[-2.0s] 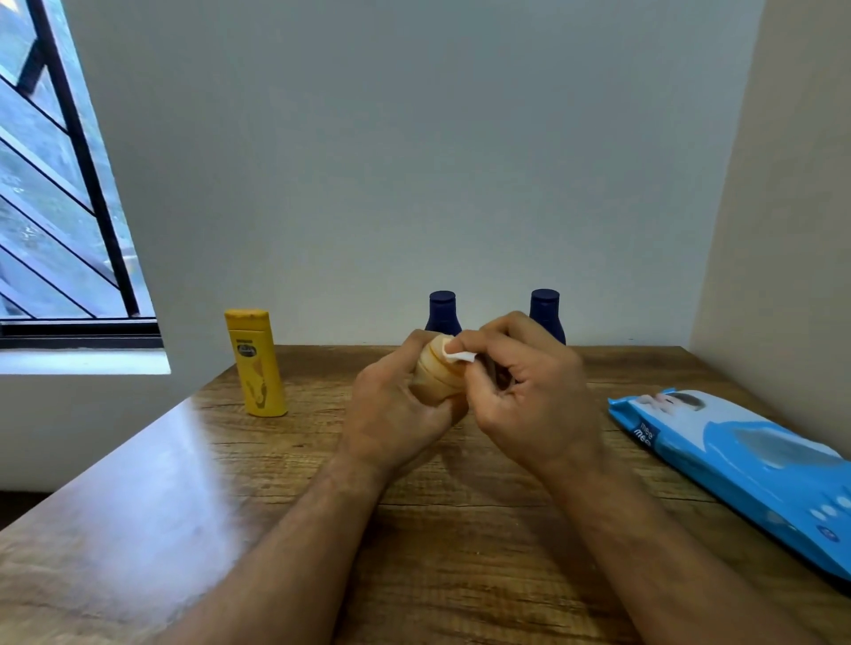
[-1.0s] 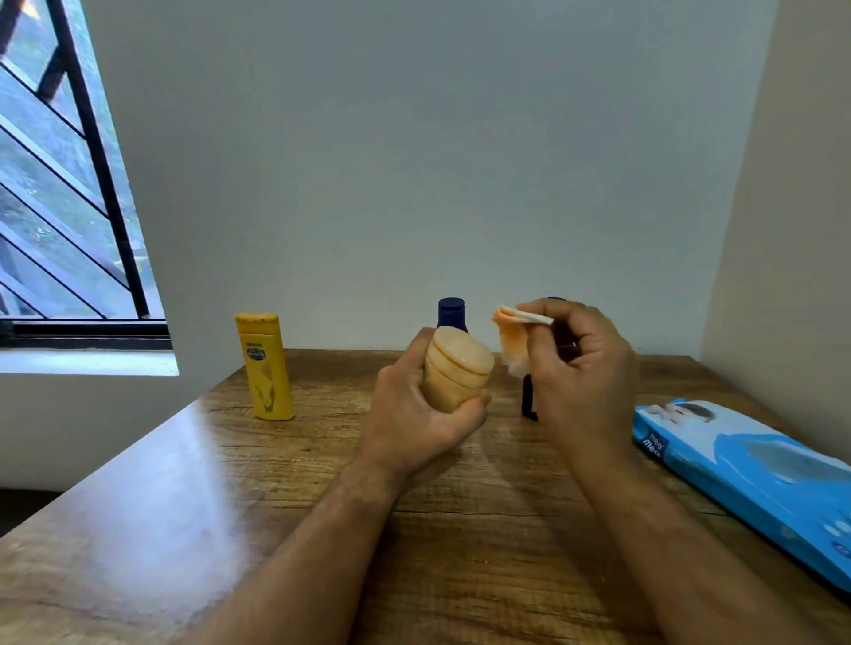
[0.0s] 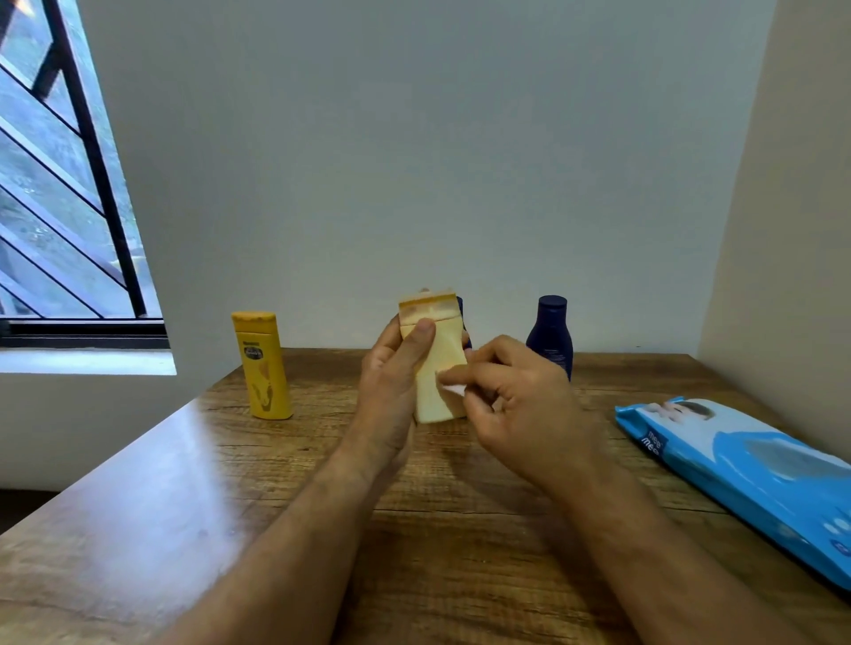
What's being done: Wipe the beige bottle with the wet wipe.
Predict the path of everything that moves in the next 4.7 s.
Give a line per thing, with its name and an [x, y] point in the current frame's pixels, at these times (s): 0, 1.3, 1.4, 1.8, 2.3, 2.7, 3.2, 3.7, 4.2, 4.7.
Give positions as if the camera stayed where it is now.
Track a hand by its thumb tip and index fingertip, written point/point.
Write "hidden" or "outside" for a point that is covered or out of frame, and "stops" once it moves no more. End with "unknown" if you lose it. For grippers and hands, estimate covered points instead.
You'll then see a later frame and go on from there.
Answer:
beige bottle: [436, 356] [461, 367] [450, 361] [457, 368] [448, 364] [437, 362] [436, 360] [431, 351] [456, 370] [462, 368]
white wet wipe: [453, 387] [475, 341] [453, 370] [475, 346] [467, 345] [447, 379] [441, 383] [430, 409] [451, 361] [459, 343]
left hand: [429, 321]/[444, 312] [436, 326]/[480, 315] [426, 324]/[472, 321] [440, 324]/[478, 335] [431, 324]/[454, 328] [408, 323]/[450, 334] [439, 318]/[469, 337] [395, 317]/[456, 331] [431, 332]/[483, 352] [448, 329]/[491, 330]
right hand: [462, 384]/[440, 367] [487, 343]/[478, 317] [466, 369]/[451, 347] [487, 348]/[473, 323] [476, 349]/[464, 324] [459, 377]/[439, 363] [445, 377]/[428, 364] [444, 404]/[419, 391] [469, 359]/[455, 337] [480, 341]/[469, 320]

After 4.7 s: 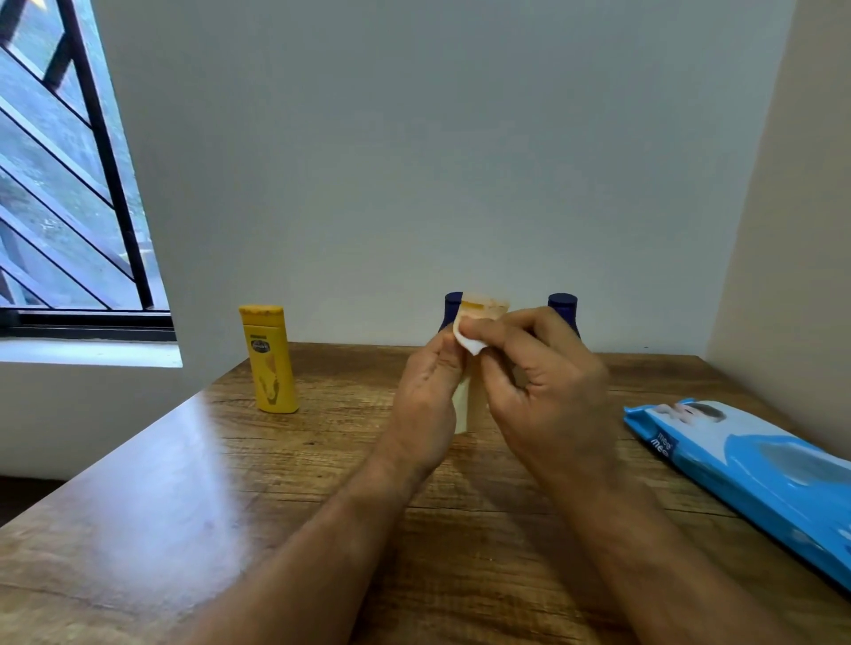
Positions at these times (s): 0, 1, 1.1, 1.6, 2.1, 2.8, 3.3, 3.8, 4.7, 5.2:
beige bottle: [471, 364] [470, 364] [469, 358] [475, 350] [466, 351] [466, 349] [385, 339] [394, 366] [413, 354] [419, 361]
white wet wipe: [468, 339] [479, 334] [514, 326] [501, 327] [501, 319] [489, 328] [450, 369] [435, 381] [450, 360] [479, 349]
left hand: [457, 325]/[500, 326] [451, 322]/[498, 336] [440, 320]/[484, 335] [473, 331]/[488, 296] [511, 350]/[455, 282] [507, 357]/[461, 299] [375, 300]/[402, 326] [360, 332]/[419, 340] [392, 335]/[439, 334] [401, 359]/[423, 334]
right hand: [490, 338]/[479, 316] [500, 329]/[483, 310] [523, 321]/[511, 301] [516, 326]/[500, 307] [523, 326]/[507, 296] [512, 331]/[497, 306] [461, 367]/[441, 349] [438, 382]/[431, 359] [458, 362]/[454, 336] [487, 351]/[471, 336]

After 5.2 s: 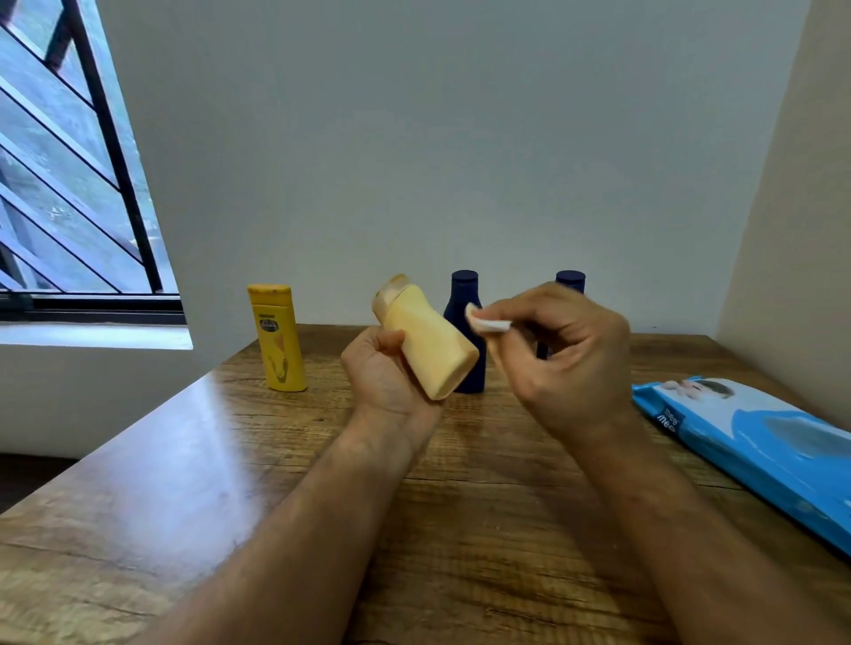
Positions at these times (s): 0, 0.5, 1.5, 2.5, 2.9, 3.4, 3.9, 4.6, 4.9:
beige bottle: [425, 338] [443, 329] [467, 342] [472, 338] [443, 331] [416, 323] [423, 327] [450, 332] [461, 338]
white wet wipe: [485, 323] [466, 351] [468, 330] [482, 312] [456, 342] [475, 311] [481, 308] [455, 339] [473, 320]
left hand: [408, 335]/[429, 311] [432, 320]/[449, 297] [447, 315]/[505, 324] [450, 309]/[490, 308] [401, 285]/[464, 297] [361, 297]/[420, 301] [383, 306]/[425, 300] [440, 290]/[483, 309] [438, 293]/[486, 308]
right hand: [494, 325]/[478, 310] [477, 346]/[455, 334] [485, 327]/[472, 307] [496, 315]/[483, 295] [469, 339]/[452, 321] [484, 314]/[476, 287] [492, 315]/[483, 292] [463, 340]/[451, 324] [488, 322]/[473, 299]

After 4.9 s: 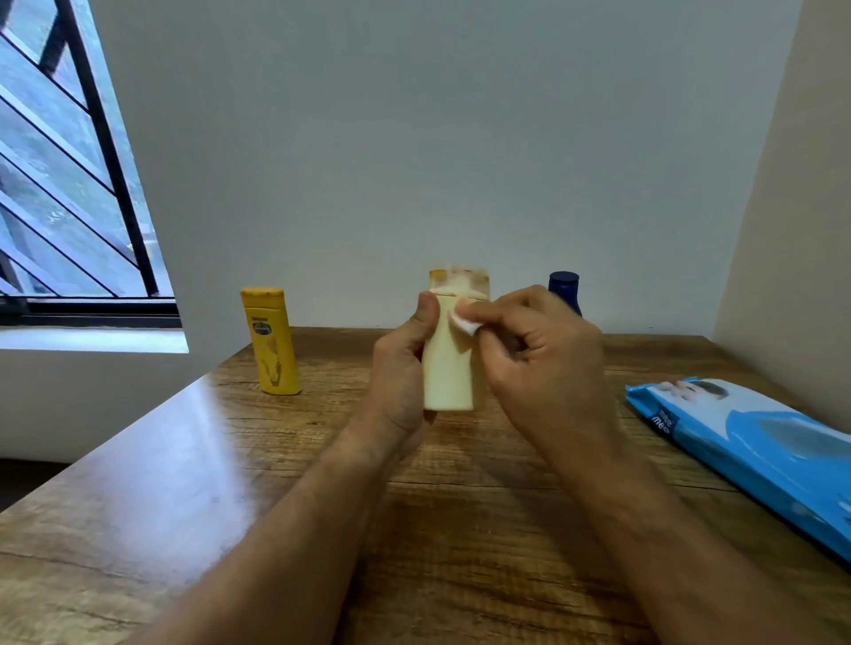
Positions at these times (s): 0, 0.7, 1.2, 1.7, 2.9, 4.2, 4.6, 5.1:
beige bottle: [453, 340] [451, 333] [427, 335] [424, 340] [433, 346] [432, 346] [453, 361] [406, 337]
white wet wipe: [464, 322] [476, 318] [462, 332] [444, 348] [442, 365] [452, 370] [472, 337] [454, 368]
left hand: [429, 295]/[479, 310] [413, 292]/[454, 302] [384, 293]/[449, 312] [416, 298]/[467, 310] [412, 320]/[453, 327] [441, 356]/[459, 333] [464, 385]/[486, 335] [425, 343]/[422, 296]
right hand: [480, 324]/[465, 301] [482, 317]/[473, 302] [465, 323]/[461, 302] [446, 349]/[433, 330] [460, 356]/[437, 349] [472, 356]/[448, 349] [500, 328]/[478, 318] [460, 364]/[439, 360]

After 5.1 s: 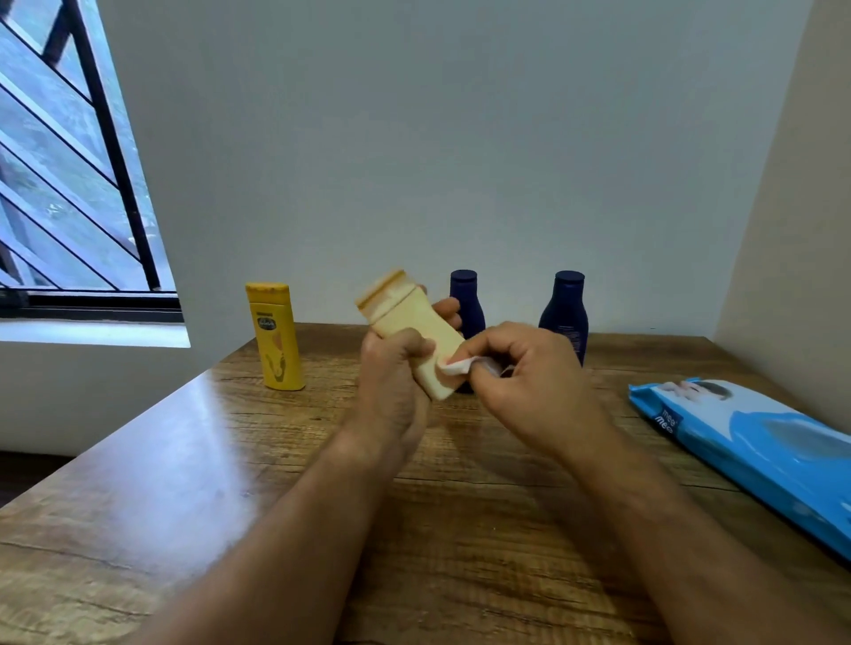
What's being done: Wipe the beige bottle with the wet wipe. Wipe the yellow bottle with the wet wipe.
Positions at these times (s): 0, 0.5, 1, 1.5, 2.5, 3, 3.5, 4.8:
beige bottle: [414, 334] [410, 324] [388, 320] [378, 335] [374, 342] stops
yellow lotion bottle: [275, 336] [275, 336] [275, 336] [275, 336] [275, 336] [275, 336] [273, 335] [460, 317]
white wet wipe: [460, 366] [450, 360] [478, 340] [477, 345] [475, 349] [472, 349] [469, 353] [469, 338]
left hand: [431, 341]/[428, 293] [408, 311]/[431, 307] [398, 318]/[379, 298] [406, 346]/[345, 312] [391, 339]/[336, 303] [321, 334]/[258, 316] [312, 326]/[231, 326] [423, 294]/[478, 306]
right hand: [466, 362]/[445, 357] [445, 351]/[443, 344] [477, 324]/[476, 325] [476, 335]/[473, 330] [476, 341]/[473, 331] [474, 342]/[471, 330] [472, 348]/[468, 335] [472, 338]/[465, 329]

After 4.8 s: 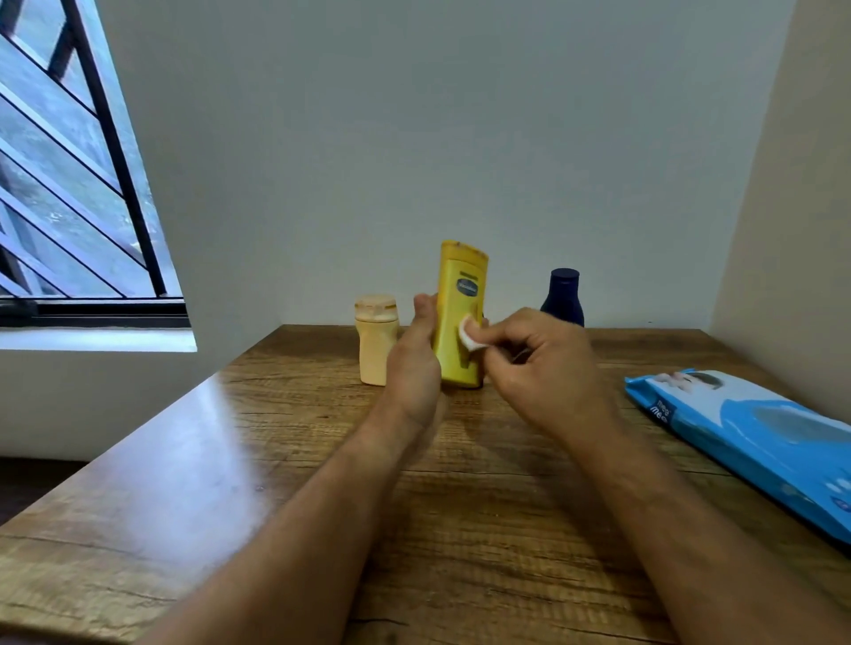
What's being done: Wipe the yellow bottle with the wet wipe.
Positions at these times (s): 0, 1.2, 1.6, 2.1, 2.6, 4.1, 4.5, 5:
yellow lotion bottle: [460, 315] [462, 322] [479, 329] [482, 342] [484, 331] [472, 341] [483, 357] [477, 345]
white wet wipe: [469, 335] [455, 373] [488, 322] [503, 305] [503, 295] [453, 367] [490, 318] [499, 304]
left hand: [425, 294]/[478, 304] [428, 304]/[474, 326] [451, 301]/[487, 317] [455, 315]/[488, 330] [467, 306]/[497, 326] [441, 305]/[492, 339] [462, 309]/[505, 338] [448, 305]/[488, 327]
right hand: [473, 336]/[466, 327] [463, 372]/[444, 357] [494, 325]/[488, 317] [509, 311]/[500, 295] [503, 294]/[499, 277] [454, 364]/[444, 364] [497, 319]/[487, 307] [504, 302]/[497, 291]

